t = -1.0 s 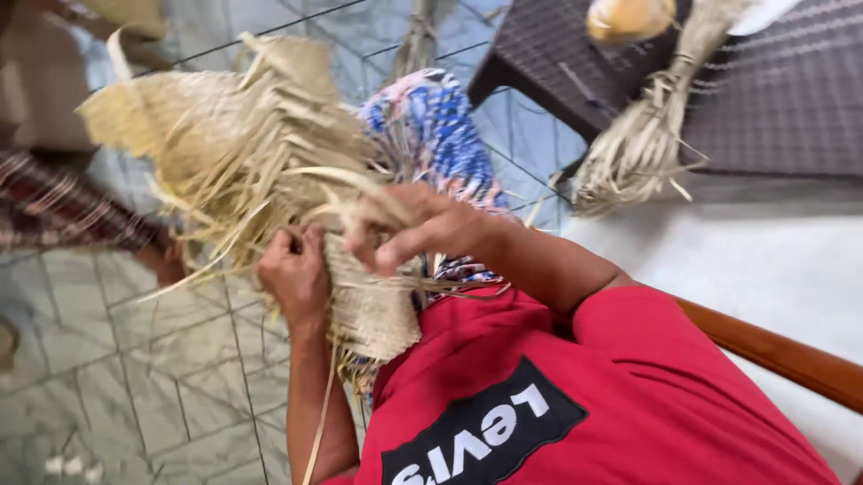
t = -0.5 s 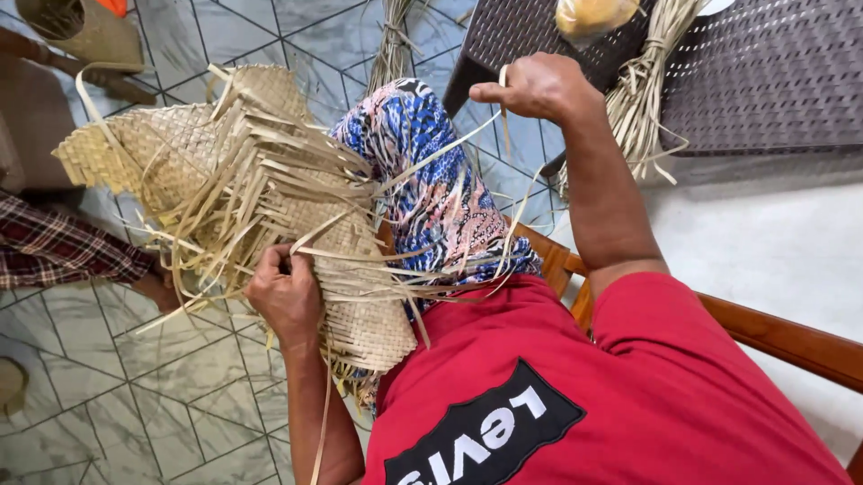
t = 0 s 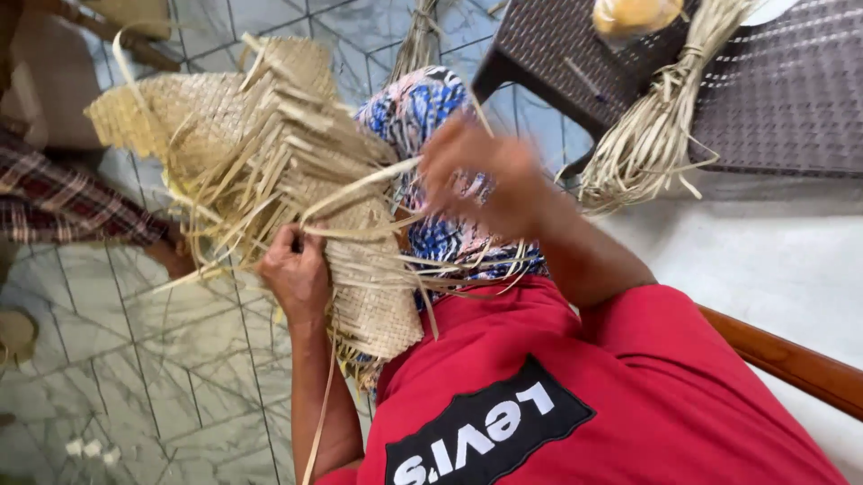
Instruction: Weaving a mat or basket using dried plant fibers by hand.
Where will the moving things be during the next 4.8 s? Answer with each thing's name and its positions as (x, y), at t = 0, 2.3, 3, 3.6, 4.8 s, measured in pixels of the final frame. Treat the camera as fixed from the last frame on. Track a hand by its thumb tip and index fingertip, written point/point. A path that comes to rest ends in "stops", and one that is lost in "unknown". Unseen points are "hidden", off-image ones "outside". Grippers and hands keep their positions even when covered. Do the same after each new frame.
partly woven straw mat with loose strips: (294, 175) (308, 204) (296, 189) (293, 202) (290, 195)
left hand: (317, 224)/(316, 237) (337, 365)/(333, 362) (310, 214)/(299, 213) (317, 232)/(324, 225) (330, 225)/(324, 234)
right hand: (424, 190)/(428, 187) (364, 249)/(343, 213) (372, 250)/(337, 215) (364, 264)/(335, 227) (317, 205)/(310, 205)

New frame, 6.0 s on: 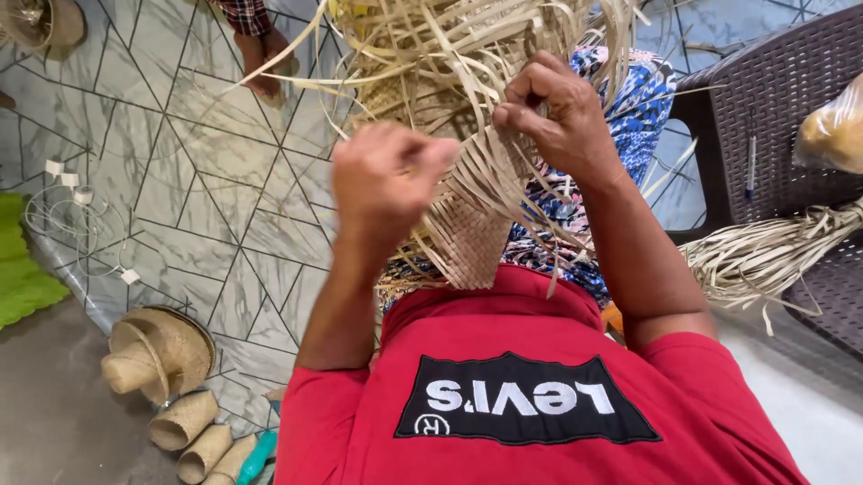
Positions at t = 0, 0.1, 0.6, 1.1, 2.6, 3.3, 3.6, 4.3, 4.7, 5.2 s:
partly woven straw mat with loose strips: (458, 88) (456, 89) (481, 65) (492, 50) (509, 51) (505, 57) (486, 71) (477, 57) (470, 67) (474, 61)
left hand: (441, 135)/(424, 149) (488, 135)/(465, 126) (424, 159)/(430, 147) (480, 159)/(472, 151) (477, 149)/(456, 121) (498, 136)/(482, 124) (471, 138)/(460, 131) (447, 141)/(441, 138) (456, 145)/(450, 148) (477, 147)/(470, 153)
right hand: (491, 112)/(513, 115) (497, 112)/(507, 111) (393, 202)/(419, 183) (424, 180)/(444, 165) (495, 153)/(507, 113) (501, 163)/(507, 137) (507, 163)/(510, 134) (478, 145)/(488, 107) (467, 150)/(475, 163) (488, 159)/(490, 161)

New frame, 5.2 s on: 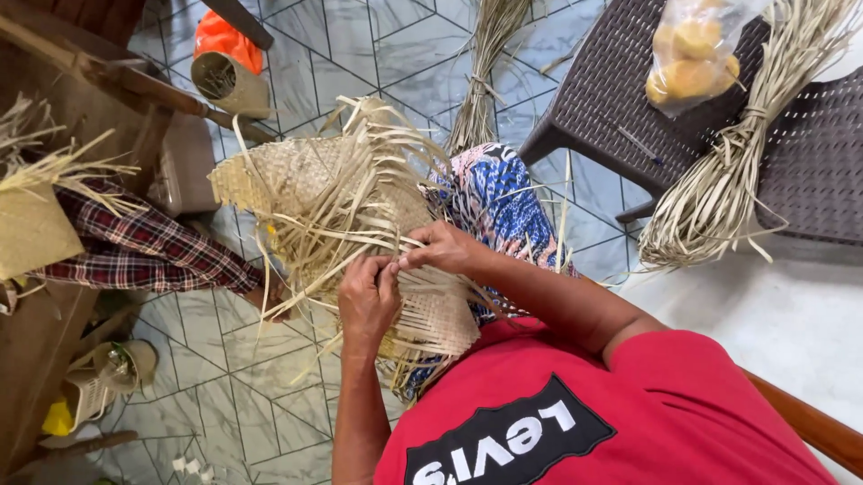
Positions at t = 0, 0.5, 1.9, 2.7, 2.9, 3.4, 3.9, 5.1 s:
partly woven straw mat with loose strips: (353, 216) (354, 220) (380, 221) (372, 225) (373, 226) (378, 226) (379, 224) (371, 225)
left hand: (393, 264)/(393, 270) (398, 267)/(395, 271) (387, 254)/(388, 256) (386, 263)/(388, 260) (384, 262)/(386, 258) (389, 251)/(391, 254) (394, 251)/(397, 252) (398, 248)/(389, 249)
right hand: (406, 268)/(410, 267) (404, 261)/(412, 266) (446, 275)/(464, 263) (369, 241)/(385, 235) (376, 240)/(381, 237) (406, 278)/(407, 269) (413, 242)/(422, 247) (382, 248)/(386, 256)

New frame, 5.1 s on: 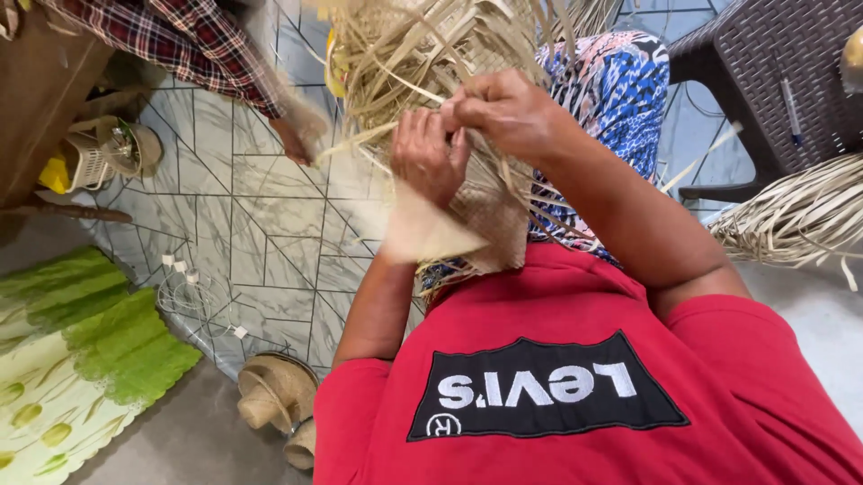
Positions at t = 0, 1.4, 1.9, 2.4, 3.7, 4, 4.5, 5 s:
partly woven straw mat with loose strips: (445, 84) (451, 82) (454, 79) (457, 78) (460, 72) (451, 79) (451, 91) (453, 106)
left hand: (463, 127)/(452, 125) (443, 117)/(447, 117) (468, 120)/(451, 130) (457, 120)/(450, 124) (451, 115)/(448, 117) (455, 115)/(455, 117) (451, 110)/(452, 113) (314, 33)/(335, 35)
right hand: (454, 115)/(454, 127) (469, 102)/(485, 106) (449, 82)/(459, 104) (461, 104)/(466, 91) outside unknown

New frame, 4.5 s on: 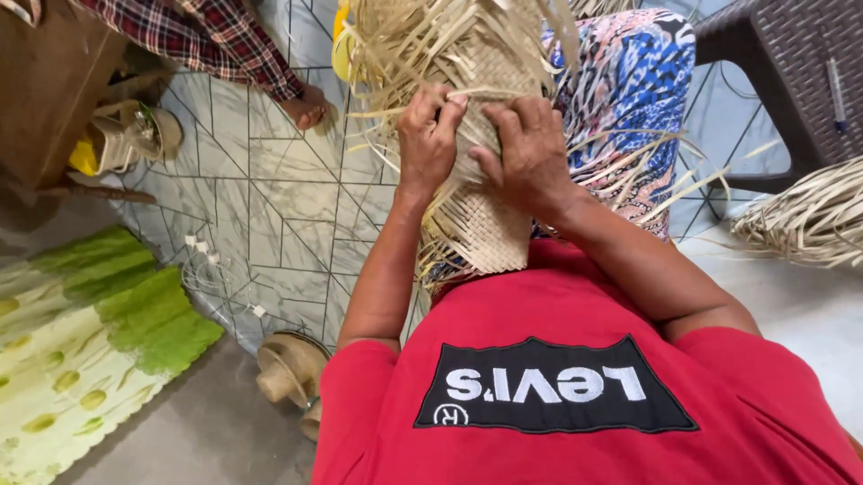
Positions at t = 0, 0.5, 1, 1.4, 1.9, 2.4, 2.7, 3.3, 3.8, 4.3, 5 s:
partly woven straw mat with loose strips: (458, 81) (461, 96) (462, 92) (454, 98) (448, 88) (452, 85) (464, 84) (456, 90) stops
left hand: (458, 101)/(460, 104) (317, 21)/(338, 23) (386, 71)/(387, 96) (473, 110)/(475, 118) (469, 119)/(448, 89) (467, 104)/(466, 108) (463, 94)/(462, 105) (448, 123)/(446, 116) (446, 120)/(451, 117) (445, 111)/(449, 112) (456, 109)/(459, 109)
right hand: (470, 141)/(487, 109) (489, 129)/(498, 131) (481, 127)/(487, 118) (486, 85)/(479, 83) (471, 80)/(466, 78) (456, 140)/(467, 139) (408, 320)/(385, 314) (467, 92)/(458, 92) (443, 95)/(454, 90) (461, 138)/(458, 130) (479, 93)/(482, 99)

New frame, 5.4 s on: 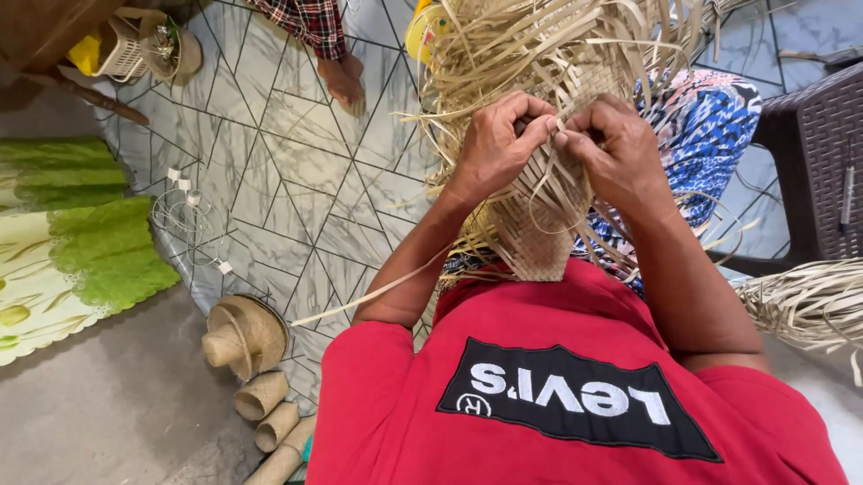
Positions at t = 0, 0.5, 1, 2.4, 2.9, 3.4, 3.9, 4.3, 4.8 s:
partly woven straw mat with loose strips: (553, 101) (550, 97) (538, 90) (535, 88) (536, 89) (534, 85) (533, 85) (531, 84) (527, 80)

